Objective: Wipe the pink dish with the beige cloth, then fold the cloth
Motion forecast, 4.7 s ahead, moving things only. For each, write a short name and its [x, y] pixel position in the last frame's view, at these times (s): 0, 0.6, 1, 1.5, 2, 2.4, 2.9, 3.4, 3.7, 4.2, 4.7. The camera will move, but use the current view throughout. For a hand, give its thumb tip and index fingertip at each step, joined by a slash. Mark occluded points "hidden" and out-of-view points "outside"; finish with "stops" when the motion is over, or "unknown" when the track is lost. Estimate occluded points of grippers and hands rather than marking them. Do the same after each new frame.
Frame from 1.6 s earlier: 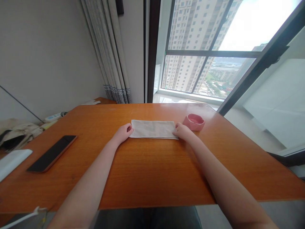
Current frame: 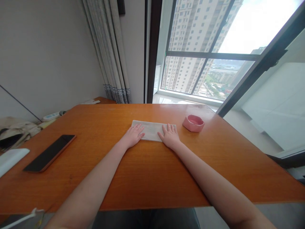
beige cloth: [152, 131] [149, 132] [144, 132] [145, 132] [145, 133] [192, 143] [213, 146] stops
left hand: [144, 134]/[144, 128] [132, 132]/[131, 132] [133, 123]/[131, 122] [155, 140]/[158, 138] [138, 125]/[138, 130] [147, 131]/[146, 137] [149, 136]/[147, 139] [148, 136]/[150, 134] [148, 136]/[150, 134] [149, 136]/[150, 134] [151, 137]/[149, 138]
right hand: [158, 133]/[163, 126] [158, 131]/[162, 126] [154, 138]/[153, 130] [160, 134]/[154, 128] [143, 146]/[142, 141] [192, 147]/[197, 152] [172, 134]/[172, 133] [148, 134]/[144, 132] stops

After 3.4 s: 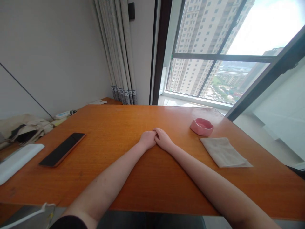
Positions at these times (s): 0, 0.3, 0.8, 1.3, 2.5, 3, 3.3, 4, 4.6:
beige cloth: [224, 152] [224, 152] [224, 152] [224, 152] [224, 152] [224, 152] [224, 150] [162, 159] [138, 157]
pink dish: [202, 127] [202, 127] [202, 127] hidden [140, 123] [116, 122] stops
left hand: [155, 138]/[157, 136] [155, 138]/[157, 136] [155, 138]/[157, 136] [158, 139]/[156, 140] [145, 134]/[143, 126] [123, 128]/[118, 124] [122, 129]/[118, 124] [130, 124]/[127, 116] [141, 162]/[144, 147]

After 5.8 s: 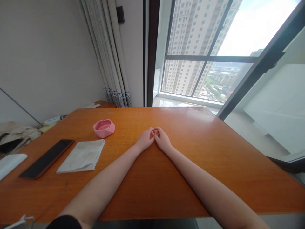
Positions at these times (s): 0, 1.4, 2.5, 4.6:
beige cloth: [83, 156] [83, 156] [83, 156] [123, 141]
pink dish: [104, 128] [104, 128] [151, 135] [152, 134]
left hand: [155, 136]/[156, 135] [116, 122]/[113, 117] [156, 146]/[155, 143] [118, 133]/[120, 131]
right hand: [155, 135]/[153, 132] [155, 134]/[152, 134] [158, 130]/[156, 128] [160, 128]/[157, 127]

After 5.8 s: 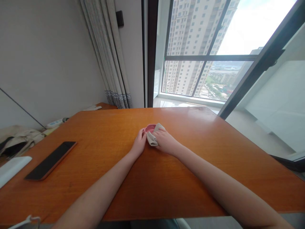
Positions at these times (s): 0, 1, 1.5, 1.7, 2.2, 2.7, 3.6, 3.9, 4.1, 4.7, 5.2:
left hand: [146, 132]/[146, 129] [150, 131]/[147, 126] [145, 131]/[141, 125] [147, 132]/[140, 124] [147, 133]/[141, 127] [149, 133]/[139, 124] [150, 134]/[139, 125] [146, 132]/[140, 122] [148, 134]/[139, 123] [150, 134]/[141, 125] [150, 134]/[142, 123]

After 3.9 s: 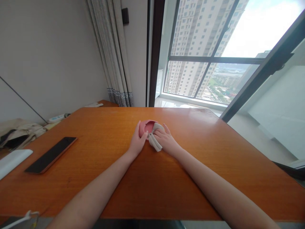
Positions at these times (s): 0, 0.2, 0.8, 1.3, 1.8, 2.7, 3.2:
left hand: [146, 131]/[140, 121] [148, 133]/[139, 122] [151, 133]/[141, 124] [150, 133]/[143, 122] [151, 133]/[143, 122] [152, 136]/[143, 121] [150, 134]/[142, 120]

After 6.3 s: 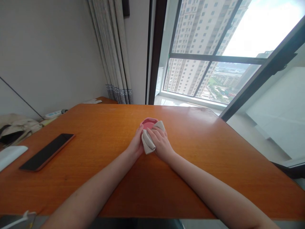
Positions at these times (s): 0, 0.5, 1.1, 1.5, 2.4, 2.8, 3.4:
beige cloth: [151, 137] [150, 139] [148, 140] [147, 140] [148, 144] [161, 130] [166, 128]
pink dish: hidden hidden [149, 127] [146, 128] [144, 133] [147, 134] hidden
right hand: [150, 140]/[147, 130] [150, 139]/[147, 133] [148, 140]/[146, 136] [147, 140]/[145, 137] [148, 144]/[144, 142] [157, 133]/[151, 128] [162, 129]/[159, 126]

